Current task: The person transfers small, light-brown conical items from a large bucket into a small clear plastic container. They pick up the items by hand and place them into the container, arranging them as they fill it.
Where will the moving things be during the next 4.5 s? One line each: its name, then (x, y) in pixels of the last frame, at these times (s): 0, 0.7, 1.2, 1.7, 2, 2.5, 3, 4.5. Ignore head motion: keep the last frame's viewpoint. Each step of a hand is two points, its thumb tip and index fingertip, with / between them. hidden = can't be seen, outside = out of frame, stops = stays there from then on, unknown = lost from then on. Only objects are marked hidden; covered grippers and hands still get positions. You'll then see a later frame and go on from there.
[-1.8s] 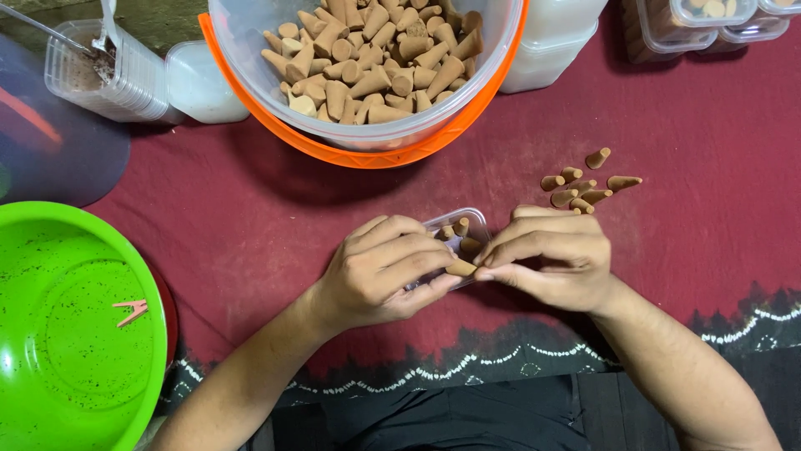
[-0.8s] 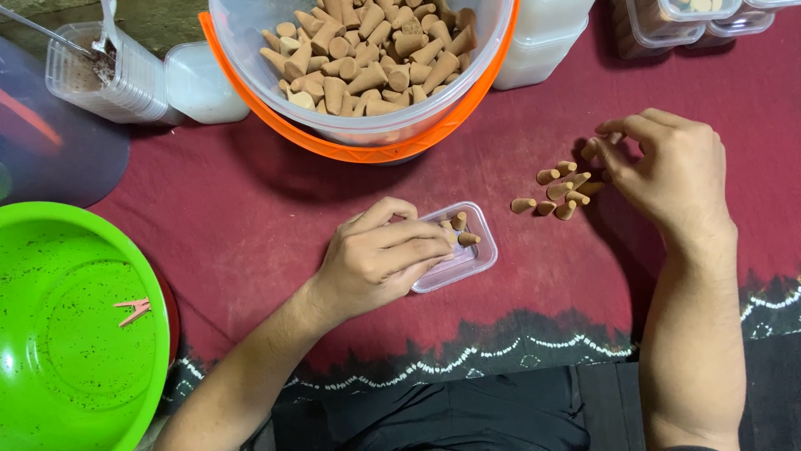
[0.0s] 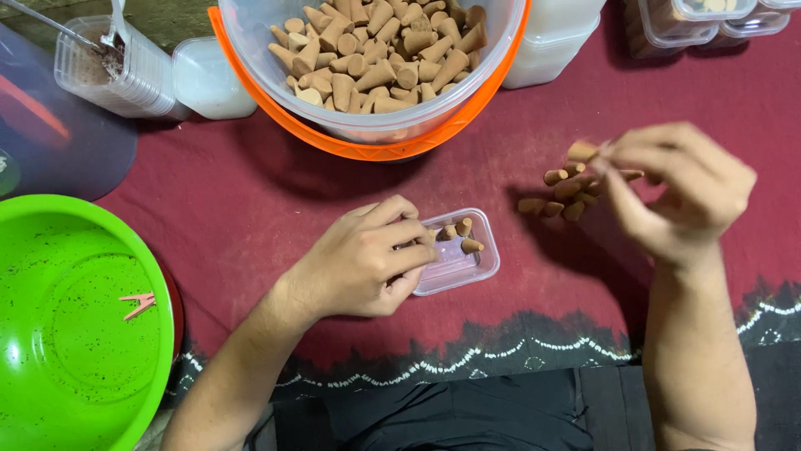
light-brown cone: (582, 152) (447, 251) (449, 253) (447, 253) (448, 254) (448, 254) (448, 254) hidden
left hand: (415, 255)/(426, 259) (432, 285)/(412, 282) (439, 294)/(404, 284) (423, 293)/(401, 287) (434, 306)/(401, 292) (426, 288)/(400, 273) (435, 294)/(403, 274) (405, 207)/(402, 194)
right hand: (595, 151)/(606, 157) (457, 259)/(459, 261) (456, 260)/(458, 261) (444, 295)/(445, 285) (457, 287)/(457, 282) (468, 275)/(469, 271) (478, 265)/(476, 262) (437, 269)/(438, 285)

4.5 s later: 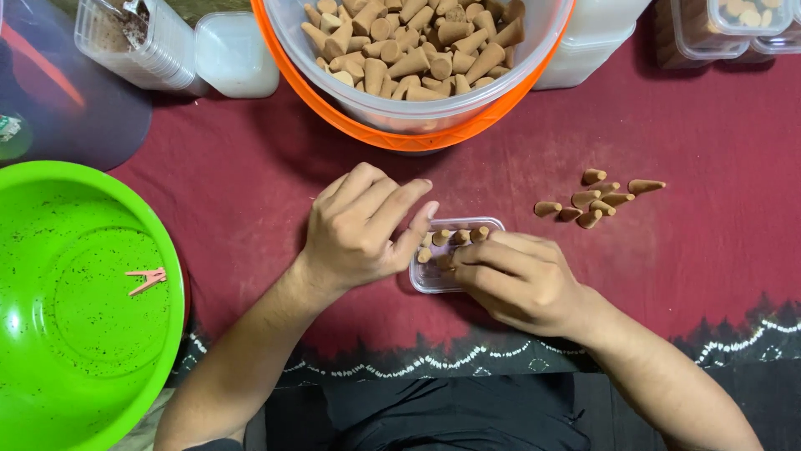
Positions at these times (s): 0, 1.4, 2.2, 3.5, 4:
light-brown cone: (547, 208) (544, 207) (431, 278) hidden hidden
left hand: (430, 199)/(428, 185) (435, 198)/(427, 188) (416, 193)/(423, 188) stops
right hand: (457, 264)/(456, 280) (553, 216)/(541, 205) (465, 289)/(423, 278) (455, 289)/(423, 287) (478, 278)/(462, 266)

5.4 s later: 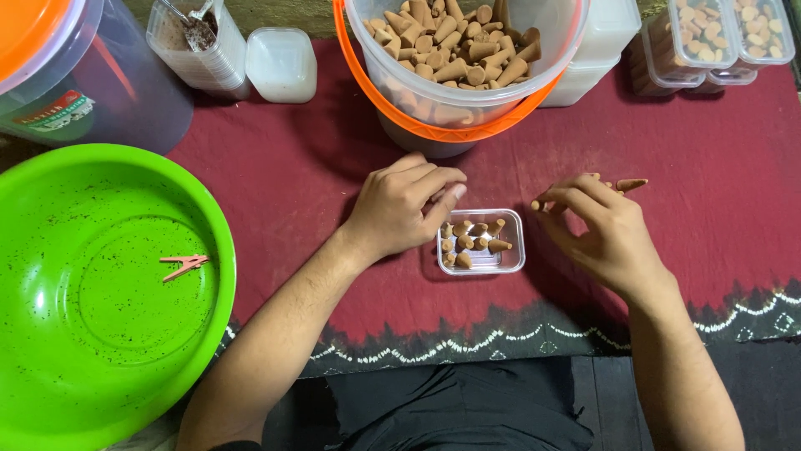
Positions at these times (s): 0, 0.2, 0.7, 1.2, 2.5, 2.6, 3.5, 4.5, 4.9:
light-brown cone: (541, 205) (514, 231) hidden hidden hidden hidden hidden hidden hidden
handful of light-brown cones: (613, 185) (613, 185) (613, 185) (613, 185) hidden hidden (592, 175) (505, 166) (506, 180)
left hand: (460, 186)/(461, 182) (491, 230)/(497, 210) (492, 231)/(495, 228) (485, 255)/(485, 252) (461, 192)/(464, 191) (458, 189)/(462, 187) (459, 187)/(472, 176) (500, 208)/(488, 170) (496, 204)/(489, 174)
right hand: (539, 213)/(540, 203) (518, 248)/(516, 224) (518, 234)/(519, 208) (519, 258)/(522, 240) (571, 190)/(584, 171) (573, 184)/(591, 179) (595, 127)/(586, 130) (499, 152)/(507, 140) (509, 186)/(531, 163)

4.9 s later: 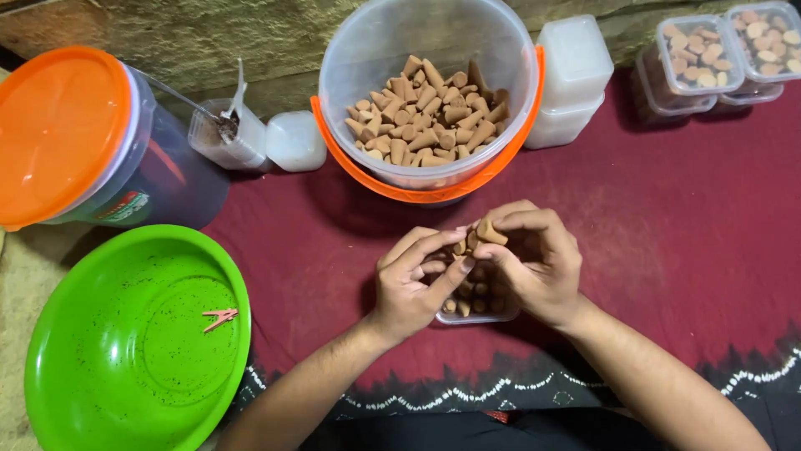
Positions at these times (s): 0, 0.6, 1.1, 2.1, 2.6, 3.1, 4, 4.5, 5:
handful of light-brown cones: (479, 237) (473, 234) (466, 234) (445, 231) (435, 240) (434, 243) (433, 259) (418, 239) (434, 237)
light-brown cone: (492, 232) (488, 232) (487, 232) (521, 195) (512, 207) (515, 214) (530, 191) (497, 240) (496, 235)
left hand: (471, 260)/(462, 232) (475, 259)/(458, 233) (472, 259)/(453, 242) (446, 241)/(452, 225) (431, 248)/(449, 245) (434, 253)/(446, 251) (430, 269)/(445, 270) (442, 261)/(450, 241) (453, 260)/(448, 236)
right hand: (479, 244)/(498, 221) (476, 239)/(495, 227) (480, 240)/(498, 224) (510, 208)/(529, 190) (506, 220)/(520, 201) (507, 227)/(520, 207) (521, 203)/(537, 184) (486, 259)/(507, 232) (488, 246)/(492, 227)

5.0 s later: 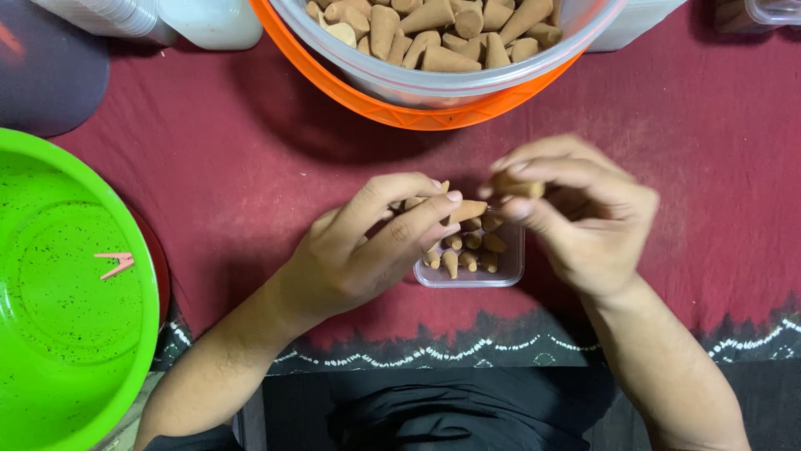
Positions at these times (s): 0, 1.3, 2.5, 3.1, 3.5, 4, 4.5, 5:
handful of light-brown cones: (441, 204) (440, 211) (430, 215) (442, 233) (447, 239) (442, 232) (414, 206) (423, 218)
light-brown cone: (518, 187) hidden (490, 265) hidden hidden hidden hidden (478, 268)
left hand: (456, 226)/(456, 194) (450, 232)/(456, 196) (442, 226)/(451, 188) (460, 250)/(454, 230) (472, 275)/(458, 234) (450, 252)/(458, 222) (440, 223)/(423, 186) (459, 239)/(422, 221)
right hand: (503, 201)/(514, 176) (483, 246)/(508, 209) (486, 293)/(483, 272) (469, 263)/(488, 239) (468, 258)/(469, 244) (469, 258)/(485, 243) (455, 271)/(449, 261) (494, 216)/(501, 210)

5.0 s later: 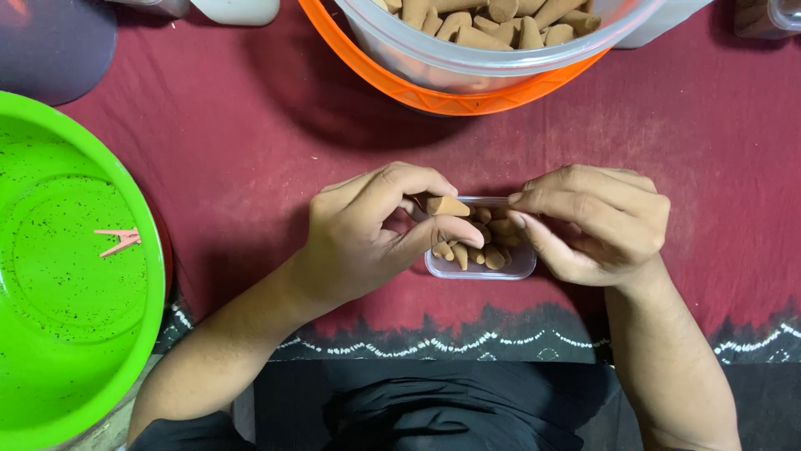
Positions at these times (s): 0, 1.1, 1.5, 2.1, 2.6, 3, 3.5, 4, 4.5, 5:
handful of light-brown cones: (446, 205) (432, 206) hidden hidden hidden (471, 229) hidden hidden hidden hidden
left hand: (481, 228)/(445, 209) (450, 204)/(447, 207) (442, 239)/(434, 234) (456, 258)/(458, 234) (458, 241)/(480, 206) (491, 253)/(462, 227) (476, 256)/(459, 216) (451, 242)/(467, 177) (451, 226)/(473, 180) (450, 228)/(470, 176)
right hand: (514, 207)/(521, 202) (533, 223)/(503, 227) (505, 270)/(509, 259) (498, 270)/(460, 258) (535, 219)/(507, 216) (487, 233)/(495, 215) (500, 249)/(480, 229) (486, 232)/(487, 217) (488, 234)/(487, 219) (493, 222)/(491, 212)

